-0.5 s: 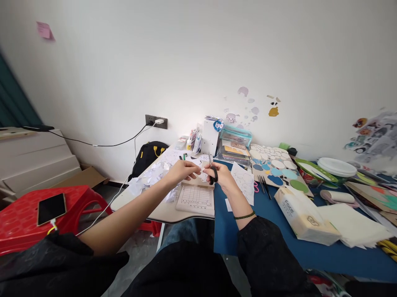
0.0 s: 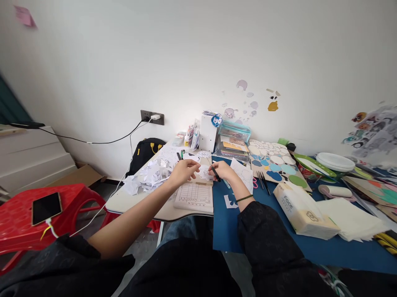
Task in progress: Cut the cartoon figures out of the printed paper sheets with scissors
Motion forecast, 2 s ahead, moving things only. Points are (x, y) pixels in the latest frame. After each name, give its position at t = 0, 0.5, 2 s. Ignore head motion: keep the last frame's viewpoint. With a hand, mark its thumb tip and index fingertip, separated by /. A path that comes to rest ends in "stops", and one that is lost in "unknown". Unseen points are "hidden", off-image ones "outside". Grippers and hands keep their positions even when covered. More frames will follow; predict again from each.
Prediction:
black-handled scissors: (215, 172) (236, 176) (265, 197)
notched white paper scrap: (230, 202) (230, 202) (227, 193)
left hand: (202, 166)/(201, 168) (217, 189)/(216, 190) (229, 193)/(232, 186)
right hand: (206, 168)/(206, 169) (227, 172)/(227, 174) (261, 203)/(267, 198)

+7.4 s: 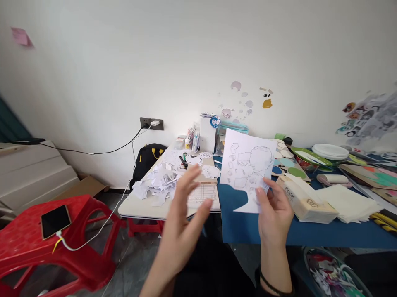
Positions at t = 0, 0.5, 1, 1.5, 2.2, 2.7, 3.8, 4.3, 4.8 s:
black-handled scissors: hidden (267, 193) (266, 191) (272, 195) (276, 241) (297, 224) hidden hidden hidden
printed cartoon sheet: (247, 169) (221, 183) (213, 183) (212, 183) (225, 216) (229, 235) (238, 260) stops
left hand: (208, 208)/(204, 183) (225, 201)/(225, 193) (218, 200)/(218, 192) (216, 203)/(218, 193) (205, 213)/(200, 193) (228, 221)/(224, 223) (228, 219)/(225, 229) (227, 219)/(220, 235) (230, 216)/(229, 224)
right hand: (257, 187)/(261, 181) (272, 195)/(272, 193) (261, 196)/(269, 205) (270, 199)/(274, 198) (257, 239)/(254, 229) (273, 218)/(273, 215) (235, 233)/(243, 243) (234, 233)/(229, 224) unknown

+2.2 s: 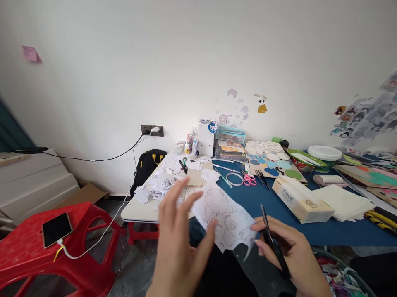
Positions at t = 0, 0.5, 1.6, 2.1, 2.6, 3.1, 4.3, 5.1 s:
black-handled scissors: (270, 239) (289, 222) hidden hidden hidden (231, 218) (245, 239) (250, 243)
printed cartoon sheet: (223, 217) (227, 234) (235, 256) (236, 256) (234, 256) (232, 257) (223, 259) (209, 237)
left hand: (204, 213)/(199, 194) (225, 220)/(221, 223) (225, 218)/(222, 228) (224, 219)/(218, 234) (227, 215)/(227, 224) (226, 214)/(226, 224) (231, 213)/(219, 225) (234, 216)/(219, 220)
right hand: (253, 237)/(250, 228) (268, 218)/(268, 215) (232, 232)/(240, 243) (232, 233)/(227, 225) unknown

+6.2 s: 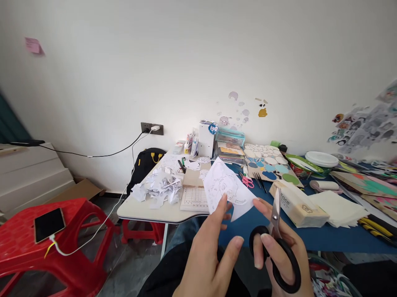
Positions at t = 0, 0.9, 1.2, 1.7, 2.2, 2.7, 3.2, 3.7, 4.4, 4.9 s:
black-handled scissors: (274, 235) (264, 240) (252, 240) (233, 244) (238, 242) (240, 245) (241, 252) stops
printed cartoon sheet: (227, 190) (200, 184) (201, 183) (196, 188) (203, 192) (203, 191) (218, 194) (226, 197) (230, 201) (231, 202)
left hand: (234, 240)/(224, 200) (225, 217)/(232, 206) (226, 212)/(227, 203) (218, 205)/(215, 197) (226, 213)/(224, 204) (225, 214)/(225, 204) (225, 220)/(231, 205) (226, 222)/(235, 207) (228, 228)/(239, 213) (233, 223)/(242, 215)
right hand: (260, 225)/(253, 202) (247, 236)/(241, 220) (238, 234)/(236, 220) (219, 259)/(222, 253) (223, 251)/(225, 248) (228, 249)/(222, 245) (231, 258)/(225, 257) (230, 260)/(224, 257) (230, 259)/(224, 257) (232, 262)/(227, 257)

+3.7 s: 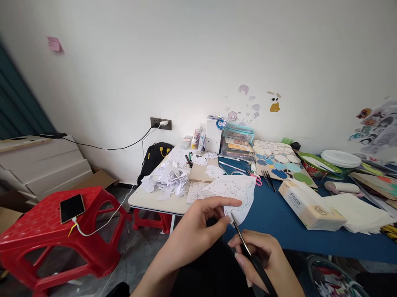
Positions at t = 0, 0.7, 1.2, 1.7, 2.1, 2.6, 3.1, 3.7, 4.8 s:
black-handled scissors: (246, 248) (247, 248) (248, 248) (256, 245) (263, 247) (264, 245) (263, 242) (263, 242) (291, 227)
printed cartoon sheet: (232, 192) (237, 196) (237, 197) (248, 192) (249, 193) (250, 193) (251, 197) (259, 203) (268, 193)
left hand: (231, 217)/(242, 203) (233, 223)/(245, 209) (238, 219)/(248, 212) (238, 214)/(257, 212) (239, 215)/(257, 215) (236, 215)/(255, 215) (241, 220)/(258, 218) (244, 226)/(262, 226) (250, 225)/(259, 218)
right hand: (235, 254)/(228, 251) (234, 253)/(228, 251) (236, 257)/(231, 251) (247, 256)/(240, 251) (259, 259)/(251, 253) (254, 260)/(248, 257) (256, 254)/(246, 255) (251, 255)/(247, 257) (284, 219)/(275, 203)

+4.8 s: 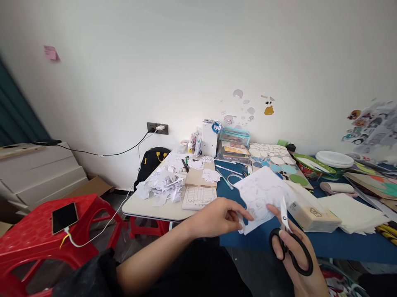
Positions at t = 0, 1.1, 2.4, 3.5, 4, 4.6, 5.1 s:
black-handled scissors: (287, 231) (284, 229) (235, 224) (241, 229) (250, 221) (257, 218) (263, 206)
printed cartoon sheet: (263, 196) (255, 201) (203, 196) (202, 201) (213, 196) (222, 189) (224, 177)
left hand: (245, 230)/(254, 223) (236, 188)/(231, 173) (203, 202)/(198, 191) (206, 206)/(195, 193) (218, 201)/(208, 189) (225, 195)/(219, 185) (227, 184)/(225, 180)
right hand: (279, 223)/(270, 206) (269, 222)/(260, 212) (221, 222)/(222, 225) (229, 221)/(226, 219) (238, 215)/(236, 215) (245, 212)/(244, 213) (253, 200)/(250, 200)

